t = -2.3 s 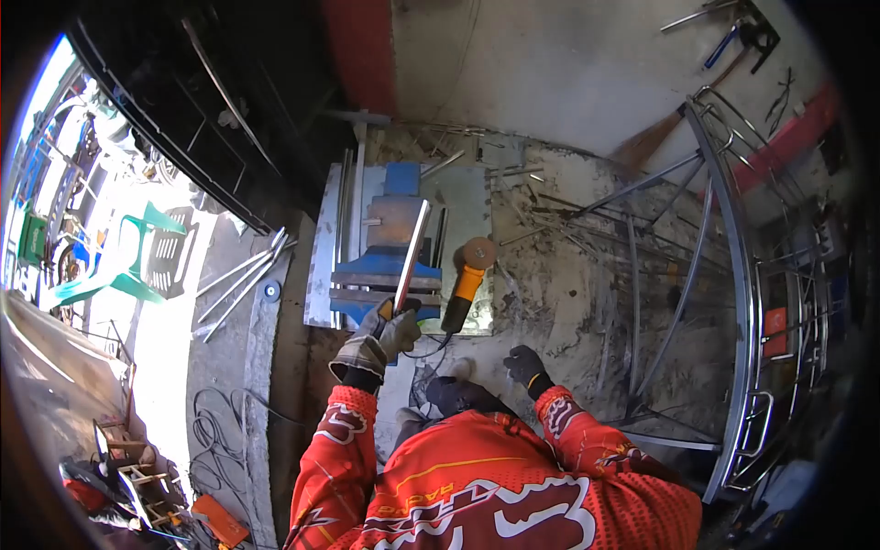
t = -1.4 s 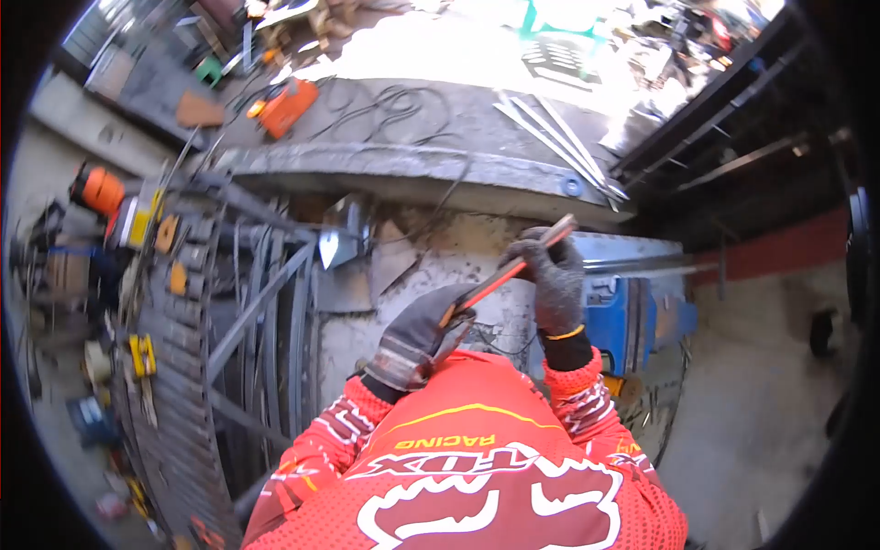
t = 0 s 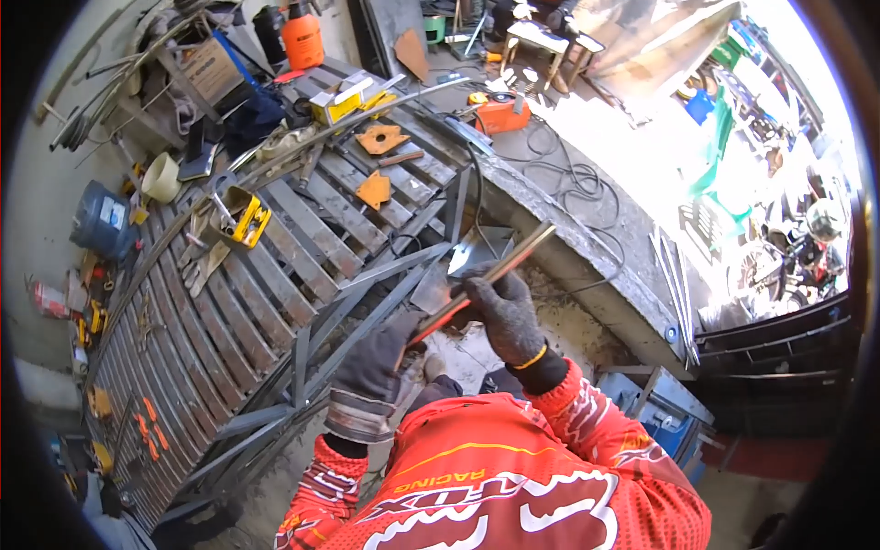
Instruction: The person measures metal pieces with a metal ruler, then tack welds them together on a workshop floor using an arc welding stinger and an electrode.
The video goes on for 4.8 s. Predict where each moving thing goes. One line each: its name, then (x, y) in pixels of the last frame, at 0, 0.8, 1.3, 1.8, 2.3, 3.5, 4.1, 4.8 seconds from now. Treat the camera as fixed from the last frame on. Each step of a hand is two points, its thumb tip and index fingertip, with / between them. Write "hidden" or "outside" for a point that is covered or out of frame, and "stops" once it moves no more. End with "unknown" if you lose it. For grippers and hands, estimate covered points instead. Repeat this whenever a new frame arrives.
long shiny metal tube: (429, 327) (288, 265) (304, 248) (307, 232) (314, 228) (322, 223) (328, 223) (328, 214)
left hand: (421, 358)/(421, 322) (286, 279)/(280, 264) (300, 262)/(290, 256) (308, 245)/(297, 221) (310, 237)/(305, 225) (320, 229)/(314, 219) (319, 226)/(316, 222) (320, 216)/(319, 213)
right hand: (472, 281)/(464, 278) (423, 205)/(421, 199) (409, 158)/(403, 148) (410, 161)/(400, 150) (414, 164)/(405, 152) (406, 168)/(399, 154) stops

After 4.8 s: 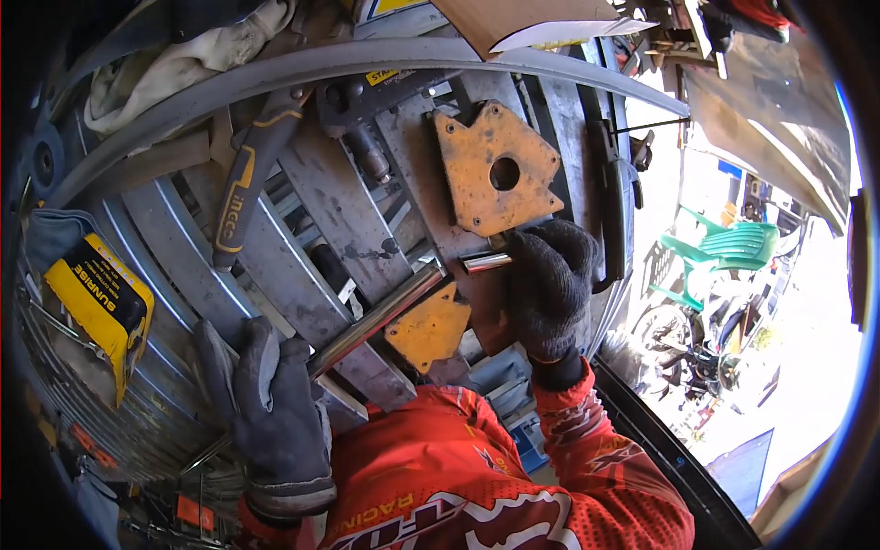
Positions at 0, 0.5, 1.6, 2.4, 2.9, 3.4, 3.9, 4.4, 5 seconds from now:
left hand: (292, 360)/(291, 356) (286, 367)/(279, 343) (286, 344)/(265, 331) (283, 344)/(248, 319) (286, 340)/(258, 324) (288, 347)/(268, 322) (283, 350)/(279, 324) (288, 347)/(289, 341) (315, 356)/(308, 349)
right hand: (516, 274)/(517, 236) (517, 269)/(521, 236) (515, 277)/(520, 237) (505, 287)/(511, 236) (496, 292)/(508, 241) stops

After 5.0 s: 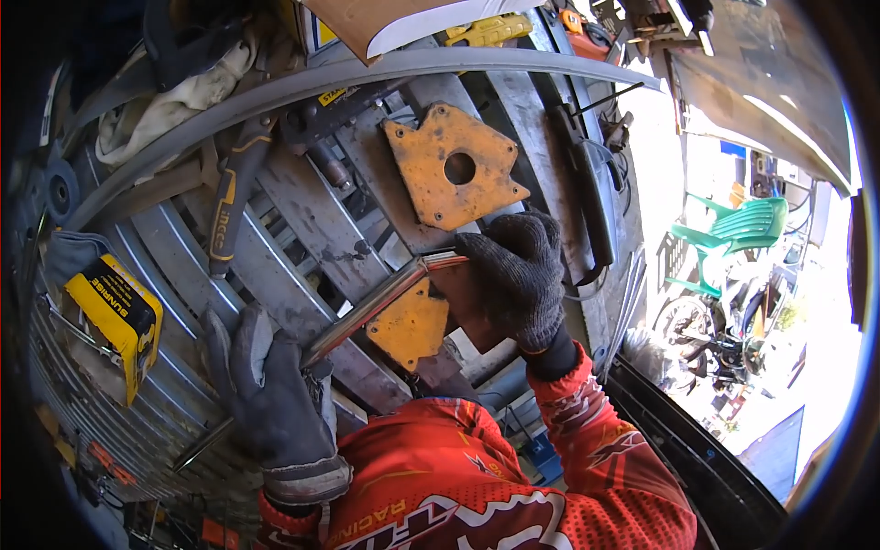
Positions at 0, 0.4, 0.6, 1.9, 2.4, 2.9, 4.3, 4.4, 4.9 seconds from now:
long shiny metal tube: (309, 356) (307, 359) (307, 359) (313, 359) (303, 360) (296, 368) (302, 362) stops
left hand: (306, 356)/(297, 348) (294, 354)/(292, 353) (288, 348)/(291, 352) (312, 363)/(299, 354) (307, 358)/(293, 340) (292, 376)/(282, 363) (307, 356)/(291, 340) (310, 357)/(292, 341) (306, 357)/(299, 351)

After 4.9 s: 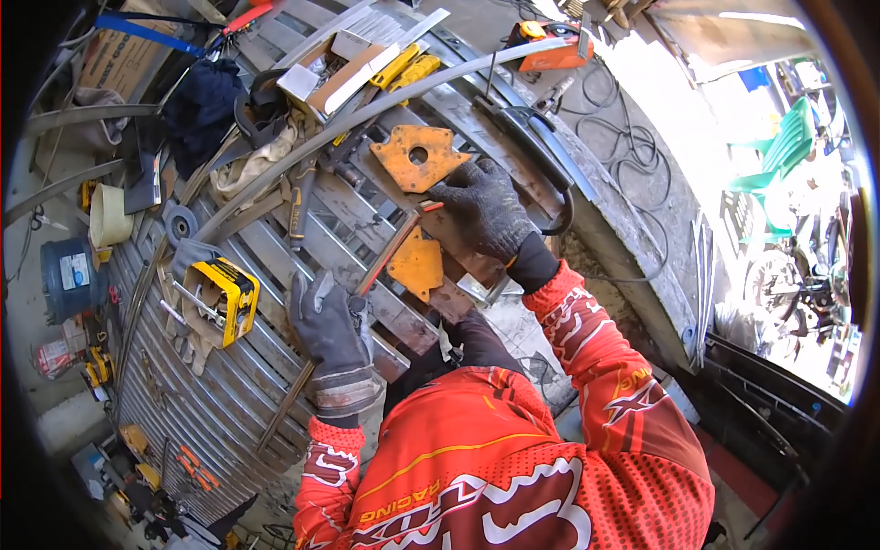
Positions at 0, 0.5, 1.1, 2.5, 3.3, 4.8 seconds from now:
right hand: (450, 216)/(432, 198) (443, 222)/(427, 202) (434, 224)/(421, 205) stops

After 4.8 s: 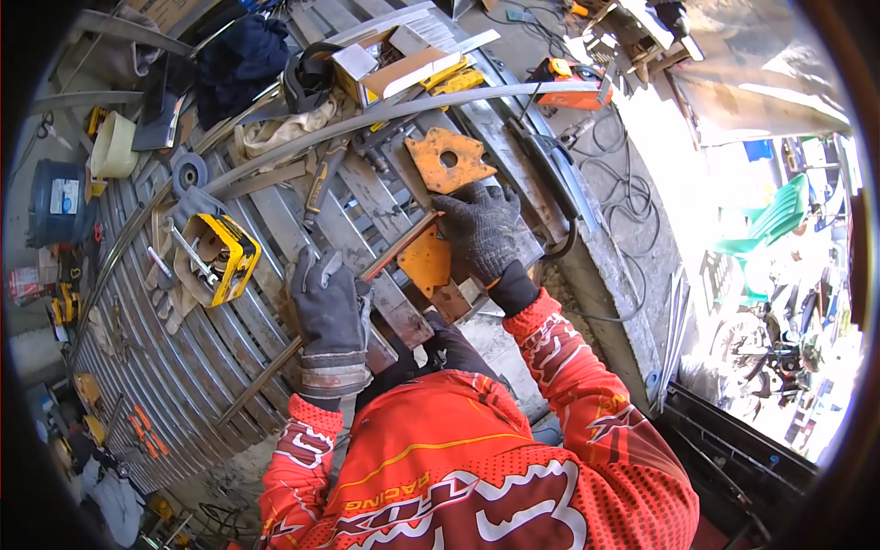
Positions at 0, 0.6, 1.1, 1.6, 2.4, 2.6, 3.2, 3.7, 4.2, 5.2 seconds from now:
right hand: (444, 225)/(436, 205) (445, 223)/(439, 202) (446, 224)/(444, 201) (447, 224)/(446, 199) (449, 225)/(447, 198) (448, 225)/(445, 195) (453, 218)/(445, 204) (458, 216)/(448, 204) (482, 210)/(477, 197) (475, 218)/(472, 201)

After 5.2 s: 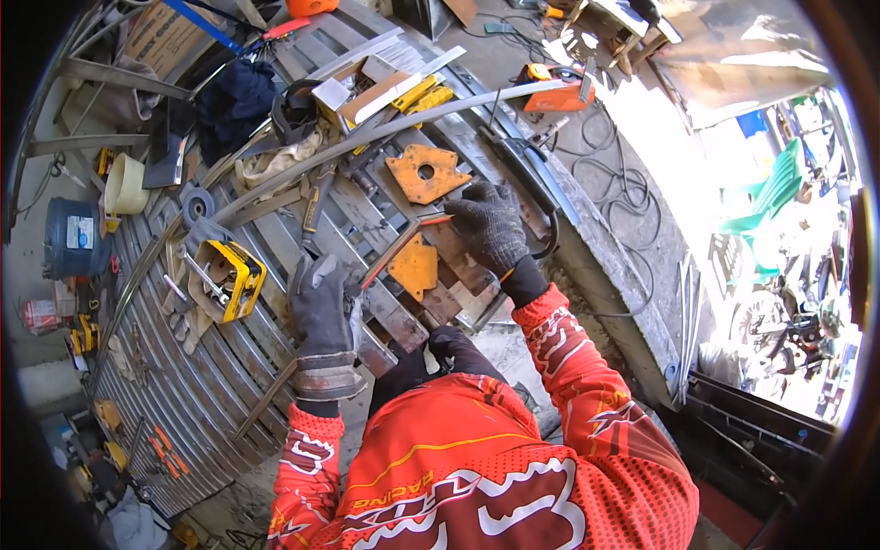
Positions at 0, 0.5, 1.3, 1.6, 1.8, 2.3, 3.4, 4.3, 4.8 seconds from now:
long shiny metal tube: (348, 302) (351, 299) (355, 282) stops
left hand: (349, 292)/(345, 267) (350, 198)/(373, 176) (408, 222)/(433, 198) (409, 216)/(430, 202) (409, 218)/(432, 203) (407, 206)/(424, 186) (406, 221)/(425, 212) (406, 213)/(427, 199) (408, 213)/(430, 199)

